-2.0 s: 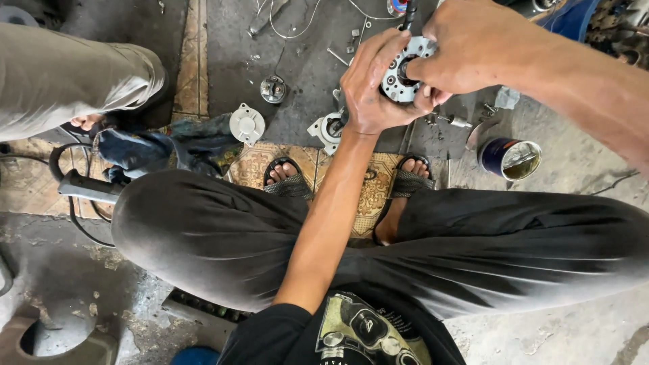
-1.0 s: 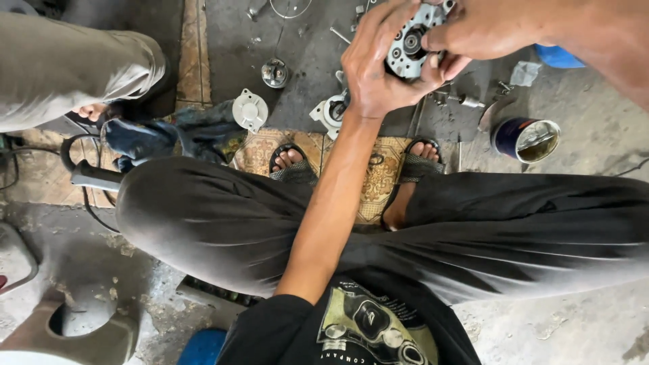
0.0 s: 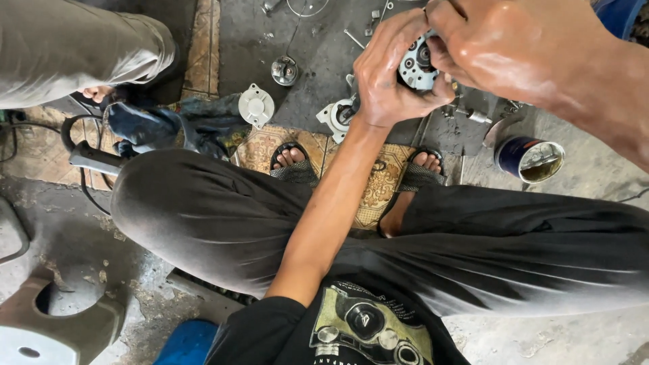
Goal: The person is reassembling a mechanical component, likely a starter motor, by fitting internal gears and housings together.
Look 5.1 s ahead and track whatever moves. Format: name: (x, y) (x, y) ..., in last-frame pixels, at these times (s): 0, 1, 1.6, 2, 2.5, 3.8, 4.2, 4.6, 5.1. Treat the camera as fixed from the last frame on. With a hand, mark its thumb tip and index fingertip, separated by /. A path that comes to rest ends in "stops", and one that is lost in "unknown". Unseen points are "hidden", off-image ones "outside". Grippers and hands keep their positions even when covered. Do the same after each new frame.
starter motor body with round silver brush plate: (424, 57) (428, 38) (434, 40) (433, 45) (433, 49) (438, 49) (432, 52) (431, 51) (436, 49)
left hand: (448, 70)/(428, 21) (452, 49)/(430, 2) (460, 64)/(439, 8) (453, 63)/(438, 9) (454, 60)/(441, 10) (454, 70)/(446, 12) (452, 70)/(443, 13) (450, 70)/(439, 13) (455, 62)/(440, 10)
right hand: (446, 32)/(471, 12) (458, 57)/(441, 45) (442, 81)/(435, 51) (438, 81)/(435, 57) (438, 86)/(438, 70) (416, 87)/(432, 69) (463, 60)/(467, 28) (447, 53)/(478, 62) (453, 55)/(460, 44)

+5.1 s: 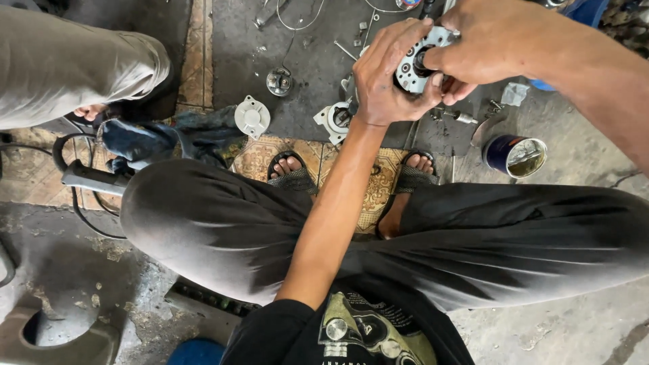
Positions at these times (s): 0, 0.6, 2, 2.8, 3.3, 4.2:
right hand: (441, 64)/(446, 54) (459, 59)/(473, 63) (441, 50)/(443, 9) (441, 41)/(445, 24) (446, 51)/(436, 24) (431, 86)/(429, 63)

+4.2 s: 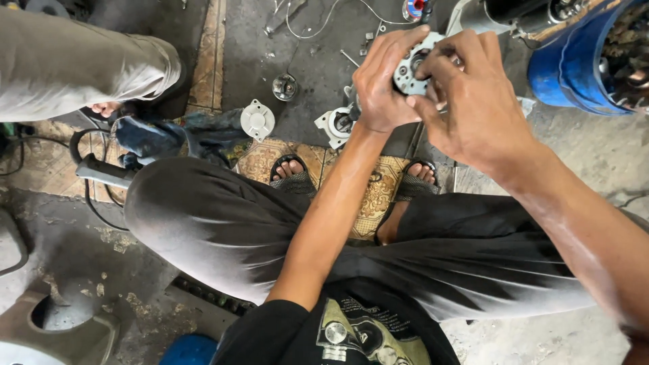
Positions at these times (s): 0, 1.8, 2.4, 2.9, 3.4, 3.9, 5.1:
starter motor body with round silver brush plate: (422, 64) (411, 79) (413, 68) (410, 74) (442, 79) (434, 77) (423, 56)
left hand: (441, 82)/(426, 32) (425, 86)/(402, 32) (449, 88)/(411, 21) (452, 102)/(414, 28) (452, 102)/(451, 49) (443, 97)/(442, 48) (435, 73)/(424, 23)
right hand: (422, 101)/(421, 79) (434, 40)/(410, 42) (442, 62)/(435, 42) (442, 69)/(438, 44) (644, 159)/outside (388, 177)/(392, 166) (432, 76)/(425, 70)

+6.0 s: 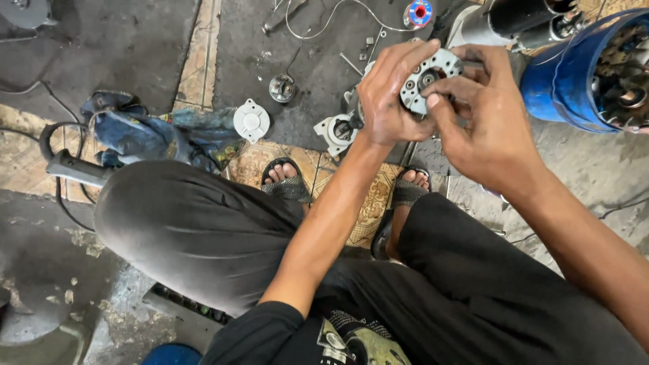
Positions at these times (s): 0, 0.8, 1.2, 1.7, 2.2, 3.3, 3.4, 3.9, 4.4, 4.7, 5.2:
starter motor body with round silver brush plate: (429, 80) (429, 83) (427, 82) (423, 84) (431, 83) (432, 87) (433, 88) (434, 94) (433, 95) (434, 91) (436, 102)
left hand: (441, 92)/(433, 46) (438, 104)/(438, 54) (441, 101)/(438, 53) (443, 101)/(434, 52) (449, 101)/(441, 52) (457, 104)/(439, 55) (455, 106)/(443, 56) (458, 109)/(445, 64) (456, 109)/(446, 63) (460, 106)/(446, 59) (461, 114)/(444, 71)
right hand: (433, 105)/(428, 98) (460, 91)/(459, 62) (444, 93)/(448, 57) (437, 81)/(421, 49) (448, 83)/(434, 50) (452, 91)/(464, 59) (456, 94)/(465, 60) (463, 99)/(462, 85) (455, 108)/(465, 76) (441, 94)/(452, 113) (456, 100)/(456, 120)

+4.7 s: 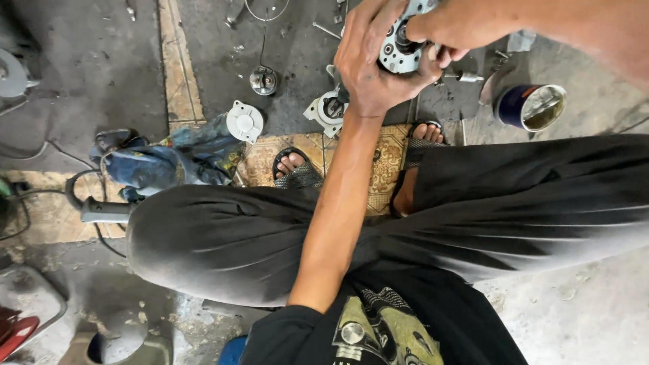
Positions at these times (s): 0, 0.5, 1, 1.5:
starter motor body with round silver brush plate: (408, 36) (412, 48) (414, 32) (422, 21)
left hand: (438, 44)/(403, 0) (442, 52)/(405, 15) (444, 38)/outside (443, 27)/outside
right hand: (420, 36)/(437, 53) (435, 39)/(444, 59) (446, 23)/outside (446, 13)/outside

